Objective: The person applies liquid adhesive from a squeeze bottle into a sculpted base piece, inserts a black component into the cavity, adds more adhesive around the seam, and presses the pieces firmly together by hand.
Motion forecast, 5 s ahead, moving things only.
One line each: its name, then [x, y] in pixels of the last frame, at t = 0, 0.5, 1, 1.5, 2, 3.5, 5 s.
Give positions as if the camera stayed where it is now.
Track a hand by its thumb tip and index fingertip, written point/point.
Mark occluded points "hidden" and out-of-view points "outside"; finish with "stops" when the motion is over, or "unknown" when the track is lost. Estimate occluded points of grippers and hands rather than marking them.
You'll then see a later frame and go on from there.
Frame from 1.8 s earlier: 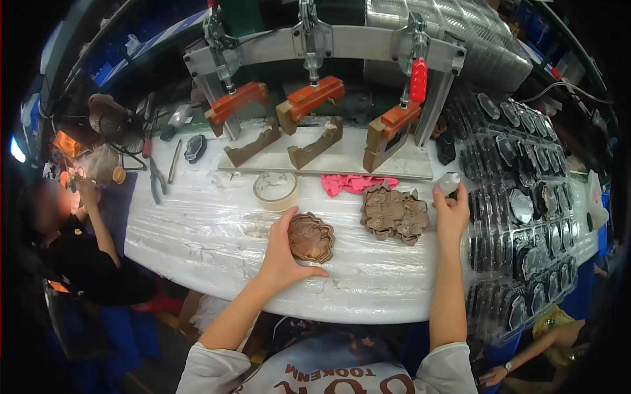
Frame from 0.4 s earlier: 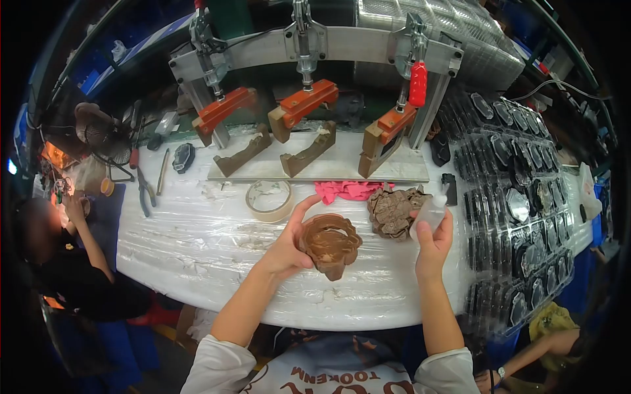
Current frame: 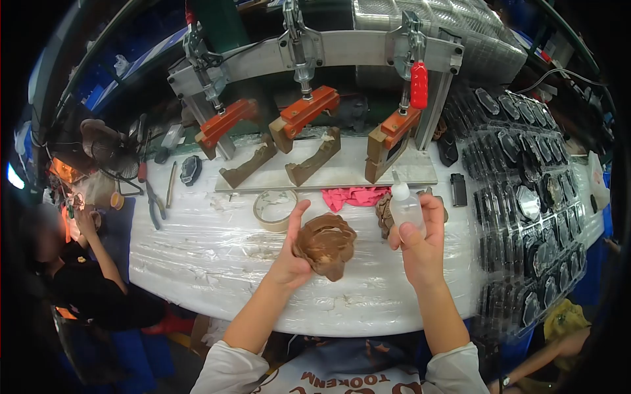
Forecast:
brown sculpted hollow base piece: [324, 244] [360, 243] [371, 249] [370, 267] [375, 277] [375, 282] [377, 275]
clear plastic squeeze bottle: [406, 209] [400, 217] [450, 219] [443, 240] [439, 251] [430, 255] [434, 254]
left hand: [307, 267]/[310, 201] [360, 285]/[319, 199] [340, 229]/[377, 213] [341, 237]/[383, 235] [342, 243]/[389, 247] [347, 244]/[391, 251] [346, 245]/[384, 246]
right hand: [405, 225]/[412, 197] [407, 225]/[407, 211] [440, 236]/[456, 205] [460, 235]/[440, 226] [445, 255]/[442, 237] [429, 258]/[436, 241] [431, 256]/[442, 240]

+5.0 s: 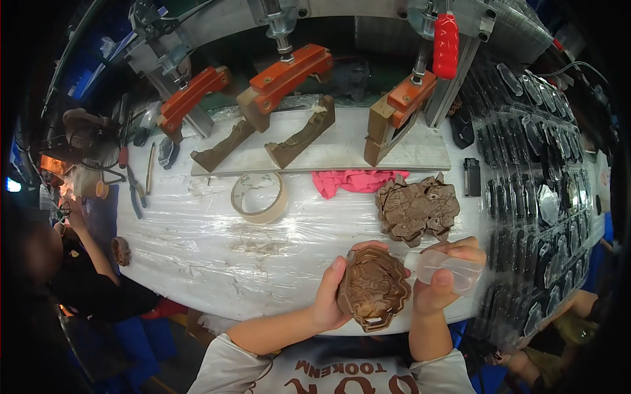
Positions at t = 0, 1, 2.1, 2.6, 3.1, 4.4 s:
brown sculpted hollow base piece: [375, 287] [368, 284] [369, 285] [380, 272] [374, 283] [371, 278]
clear plastic squeeze bottle: [446, 271] [442, 266] [456, 263] [490, 248] [514, 249] [449, 265]
left hand: [337, 251]/[385, 247] [334, 234]/[398, 251] [331, 236]/[395, 254] [365, 247]/[400, 239] [344, 246]/[405, 246] [337, 230]/[399, 244]
right hand: [443, 277]/[456, 250] [444, 273]/[453, 242] [453, 265]/[461, 242] [496, 243]/[487, 233] [527, 255]/[518, 221] [455, 278]/[453, 239]

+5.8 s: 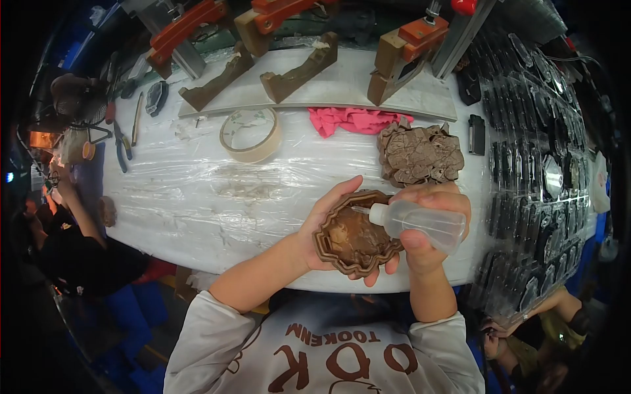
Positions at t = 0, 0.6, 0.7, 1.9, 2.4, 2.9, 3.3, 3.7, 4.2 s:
brown sculpted hollow base piece: [358, 234] [359, 233] [358, 233] [360, 227] [355, 237] [361, 227] [315, 193] [309, 200] [305, 198]
clear plastic squeeze bottle: [421, 224] [423, 224] [422, 224] [440, 210] [417, 232] [444, 221] [449, 216] [444, 221] [436, 219]
left hand: [354, 174]/[405, 212] [354, 174]/[405, 204] [353, 175]/[404, 205] [348, 172]/[406, 221] [358, 179]/[402, 218] [344, 170]/[402, 206] [298, 223]/[314, 135] [305, 249]/[295, 143] [301, 241]/[292, 143]
right hand: [395, 243]/[425, 198] [392, 248]/[430, 200] [391, 247]/[429, 200] [430, 224]/[450, 185] [390, 263]/[421, 207] [424, 250]/[440, 198] [453, 225]/[453, 190] [445, 233]/[448, 195] [434, 232]/[444, 193]

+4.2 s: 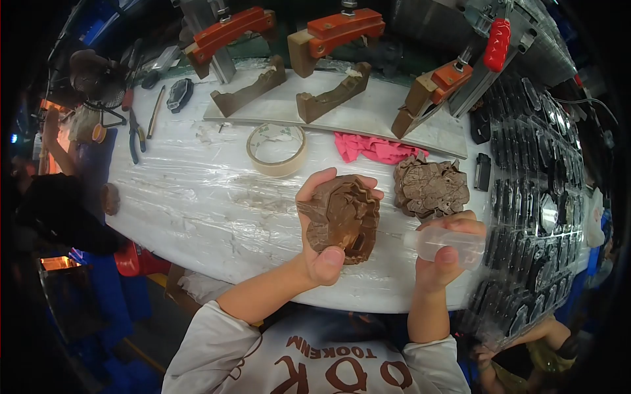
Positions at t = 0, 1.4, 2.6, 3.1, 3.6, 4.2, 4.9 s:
brown sculpted hollow base piece: [341, 219] [341, 222] [335, 244] [349, 210] [370, 218] [395, 241] [387, 245]
clear plastic squeeze bottle: [447, 246] [444, 255] [443, 252] [458, 242] [513, 206] [482, 147] [481, 146]
left hand: [339, 257]/[329, 167] [336, 271]/[321, 170] [355, 291]/[323, 204] [327, 198]/[352, 164] [347, 191]/[380, 177] [385, 282]/[393, 190] [369, 281]/[384, 215]
right hand: [446, 256]/[454, 224] [442, 264]/[447, 232] [449, 258]/[445, 231] [465, 250]/[462, 220] [511, 213]/[522, 192] [476, 160]/[496, 141] [594, 157]/[591, 148]

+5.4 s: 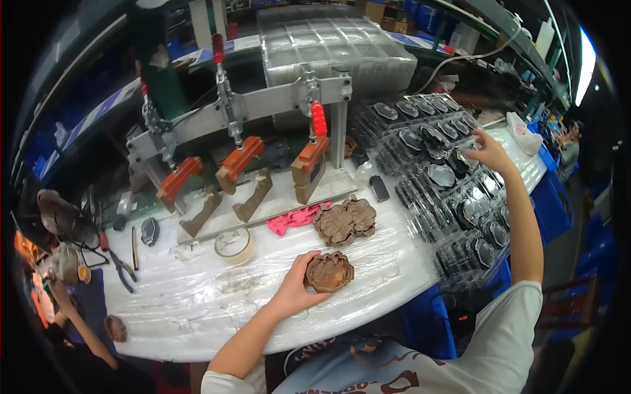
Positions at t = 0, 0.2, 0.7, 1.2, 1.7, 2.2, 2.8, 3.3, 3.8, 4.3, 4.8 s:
brown sculpted hollow base piece: [329, 272] [329, 272] [327, 270] [308, 268] [306, 267] [312, 267] [319, 264] [304, 273] [300, 275] [301, 276] [305, 278]
black plastic insert component: [465, 158] [465, 158] [474, 150] [429, 209] [368, 269] [359, 282] [363, 253] [321, 270] [319, 270] [321, 270] [329, 272]
left hand: [329, 294]/[318, 253] [330, 295]/[320, 255] [327, 294]/[315, 251] [309, 292]/[299, 249] [305, 290]/[295, 248] [317, 296]/[302, 249] [322, 285]/[304, 247] [320, 289]/[307, 250] stops
right hand: [469, 153]/[474, 133] [461, 170]/[468, 149] [470, 162]/[477, 141] [383, 296]/[374, 273] [384, 286]/[355, 256] [378, 294]/[348, 272] [364, 276]/[357, 230] [331, 284]/[317, 247] [327, 288]/[315, 247] [332, 288]/[314, 248] [336, 287]/[314, 252]

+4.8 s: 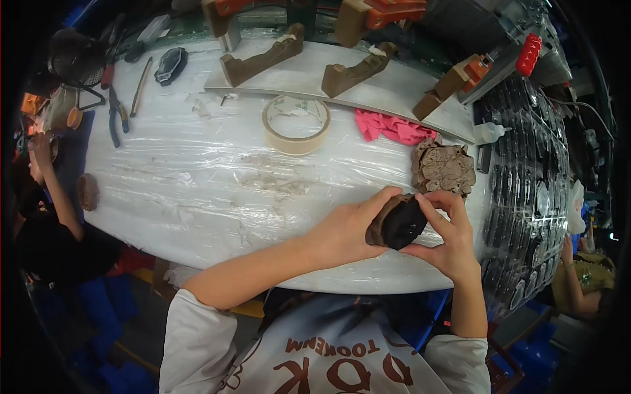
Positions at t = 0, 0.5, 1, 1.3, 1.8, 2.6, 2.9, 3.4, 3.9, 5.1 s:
brown sculpted hollow base piece: [380, 223] [385, 228] [387, 223] [376, 211] [388, 201] [386, 187] [397, 188] [381, 187] [388, 191] [394, 182]
black plastic insert component: [403, 224] [408, 226] [403, 224] [400, 214] [396, 222] [389, 214] [396, 216] [390, 210] [391, 214] [389, 205]
left hand: [388, 250]/[397, 188] [382, 251]/[401, 190] [379, 249]/[399, 189] [385, 247]/[399, 181] [393, 224]/[402, 187] [384, 207]/[385, 168] [388, 209]/[393, 178] [387, 202]/[390, 173] [384, 205]/[391, 172] [390, 194]/[397, 174]
right hand: [405, 252]/[416, 198] [415, 247]/[422, 199] [414, 246]/[418, 195] [410, 242]/[420, 190] [403, 223]/[400, 192] [393, 212]/[404, 176] [391, 216]/[405, 181] [397, 205]/[406, 175] [395, 209]/[402, 180] [395, 199]/[406, 174]

